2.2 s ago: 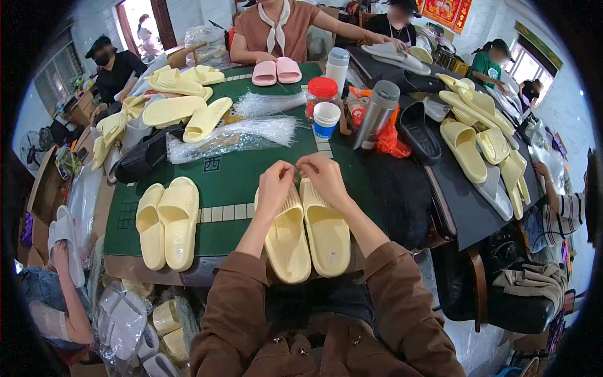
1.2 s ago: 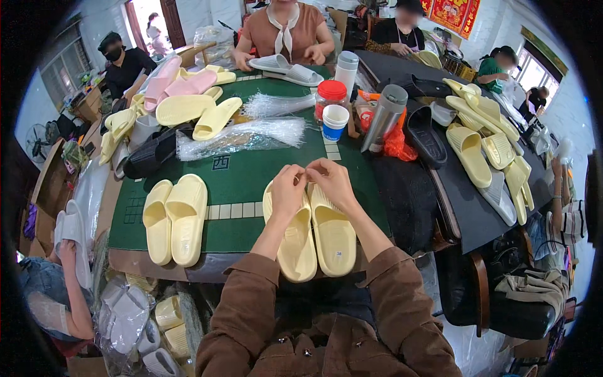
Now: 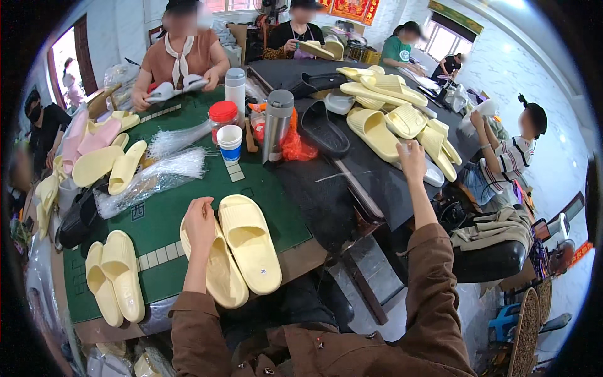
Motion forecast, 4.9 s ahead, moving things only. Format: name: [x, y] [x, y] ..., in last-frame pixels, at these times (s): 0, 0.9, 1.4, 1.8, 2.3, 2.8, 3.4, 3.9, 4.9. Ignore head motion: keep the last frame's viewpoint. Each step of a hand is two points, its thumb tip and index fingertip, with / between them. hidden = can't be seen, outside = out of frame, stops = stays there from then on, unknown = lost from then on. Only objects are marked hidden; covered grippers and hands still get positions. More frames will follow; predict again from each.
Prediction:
pair of yellow slippers: [233, 249] [233, 249] [233, 249] [233, 249] [231, 246] [211, 259] [128, 277] [117, 279] [117, 279]
pair of yellow slippers: [379, 135] [398, 104] [415, 131] [385, 143] [361, 151] [362, 145] [345, 166] [232, 239] [209, 246]
left hand: [207, 205]/[209, 199] [208, 206]/[211, 199] [216, 240]/[219, 228] [238, 269]/[226, 240] [247, 257]/[232, 235] [220, 263]/[212, 243] [128, 282]/[122, 266] [160, 270]/[146, 254] [188, 252]/[179, 225]
right hand: [397, 144]/[408, 143] [428, 122]/[424, 121] [465, 147]/[457, 141] [397, 170]/[402, 154] [368, 165]/[377, 149] [370, 138]/[371, 130] [365, 164]/[371, 145] [213, 248]/[221, 203] [470, 200]/[469, 193]

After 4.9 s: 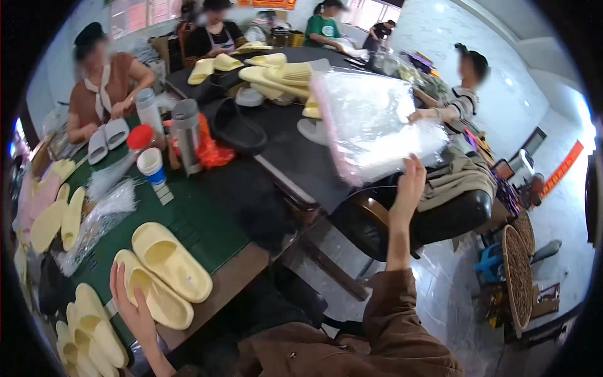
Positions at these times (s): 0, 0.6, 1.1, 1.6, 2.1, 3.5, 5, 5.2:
pair of gray slippers: [314, 131] [314, 131] [314, 131] [314, 131] [314, 131] [314, 131] [339, 134] [321, 137]
stack of clear plastic bags: [372, 124] [364, 117] [372, 117] [238, 165] hidden hidden hidden hidden
left hand: [139, 288]/[123, 264] [225, 242]/[231, 223] [227, 258]/[233, 241] [279, 331]/[277, 292] unknown
right hand: [413, 163]/[411, 154] [390, 130]/[387, 140] [404, 147]/[400, 142] [274, 121]/[238, 121] unknown

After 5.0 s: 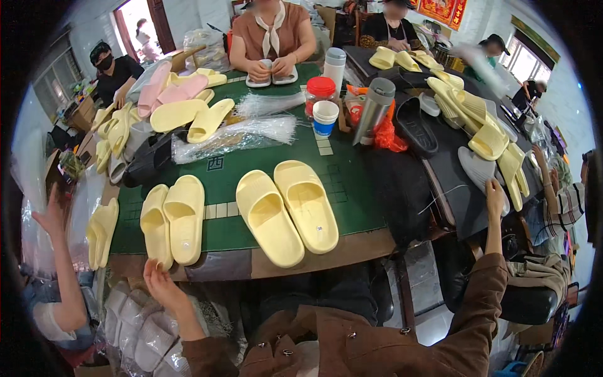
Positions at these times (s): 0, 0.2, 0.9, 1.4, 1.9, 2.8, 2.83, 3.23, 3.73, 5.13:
pair of yellow slippers: [287, 212] [287, 212] [287, 212] [288, 210] [287, 211] [248, 221] [245, 222] [207, 220] [193, 219] [193, 219]
pair of gray slippers: [482, 176] [471, 171] [473, 183] [464, 180] [431, 191] [326, 202] [327, 201] [316, 203] [296, 205] [302, 219]
left hand: [150, 271]/[149, 262] [222, 247]/[227, 237] [291, 225]/[286, 201] [299, 228]/[290, 206] [301, 220]/[292, 201] [258, 227]/[254, 211] [253, 229]/[249, 212] [210, 227]/[210, 209] [225, 217]/[223, 202] [273, 213]/[278, 189]
right hand: [484, 179]/[486, 183] [482, 182]/[482, 187] [479, 205]/[478, 201] [478, 180]/[478, 168] [443, 184]/[443, 179] [336, 187]/[338, 192] [336, 186]/[338, 191] [324, 189]/[326, 192] [304, 195]/[304, 191] [362, 158]/[353, 142]

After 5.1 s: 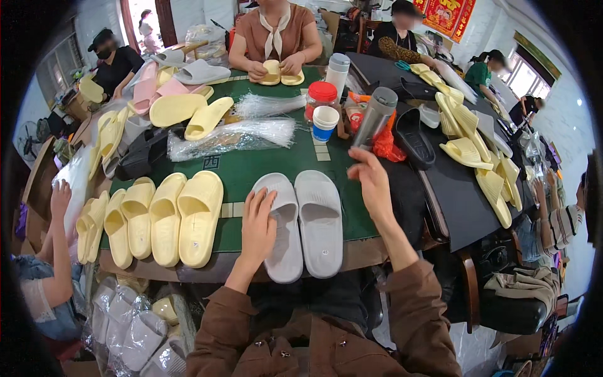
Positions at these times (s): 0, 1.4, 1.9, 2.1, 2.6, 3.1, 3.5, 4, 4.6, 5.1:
thin clear plastic tie: hidden [306, 163] [284, 234] [298, 249] [309, 247] [298, 237] [300, 230] [295, 205] [289, 175] [287, 172]
left hand: [268, 217]/[274, 194] [276, 223]/[278, 203] [239, 201]/[250, 193] [256, 239]/[266, 239] [301, 260]/[311, 264] [280, 253]/[286, 242] [279, 237]/[280, 225] [307, 231]/[283, 206] [307, 219]/[291, 214] [308, 217]/[292, 215]
right hand: [360, 167]/[353, 151] [336, 157]/[335, 153] [321, 259]/[316, 256] [335, 247]/[331, 234] [308, 225]/[300, 230] [318, 230]/[311, 215] [325, 233]/[320, 225] [303, 214]/[305, 211] [310, 221]/[310, 208] [294, 172]/[298, 169]

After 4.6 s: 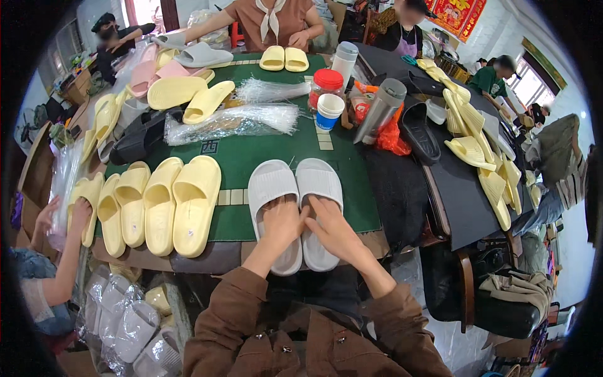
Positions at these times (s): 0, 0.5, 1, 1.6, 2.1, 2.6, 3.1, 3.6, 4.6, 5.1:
left hand: [310, 208]/[293, 203] [311, 207]/[293, 204] [309, 207]/[294, 201] [297, 205]/[293, 198] [291, 154]/[291, 154] [291, 157]/[292, 155] [292, 157]/[292, 155] [287, 157]/[288, 152] [281, 160]/[286, 148] [279, 161]/[285, 153]
right hand: [314, 211]/[314, 197] [298, 159]/[302, 156] [293, 155]/[289, 152] [303, 146]/[298, 146] [300, 151]/[296, 150] [300, 149]/[296, 147] [299, 151]/[292, 147] [303, 149]/[298, 143] [472, 163]/[475, 159] [468, 158]/[475, 161]

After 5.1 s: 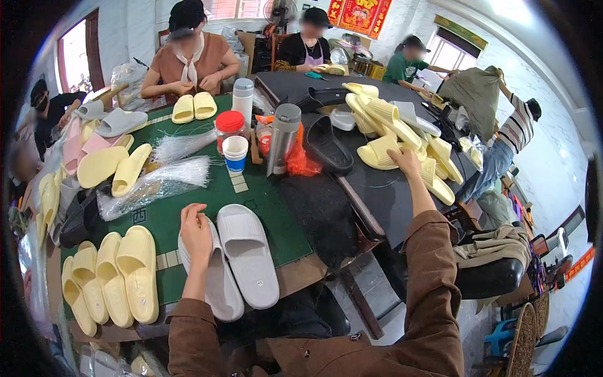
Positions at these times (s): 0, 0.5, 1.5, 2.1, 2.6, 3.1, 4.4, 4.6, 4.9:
pair of gray slippers: [232, 260] [232, 260] [235, 257] [175, 271] [119, 282] stops
pair of yellow slippers: [396, 158] [400, 166] [394, 176] [406, 179] [304, 230] [220, 256] [216, 262] stops
left hand: [199, 216]/[203, 207] [200, 215]/[205, 206] [256, 266]/[241, 245] [178, 276]/[174, 259] [117, 288]/[112, 276] [198, 276]/[177, 252] [182, 269]/[173, 245] stops
right hand: [388, 152]/[397, 151] [414, 170]/[416, 182] [401, 175]/[399, 157] [418, 178]/[419, 175] [321, 215]/[323, 206] [234, 250]/[227, 225] [179, 131]/[164, 120] [162, 115]/[151, 97] [215, 184]/[207, 184]

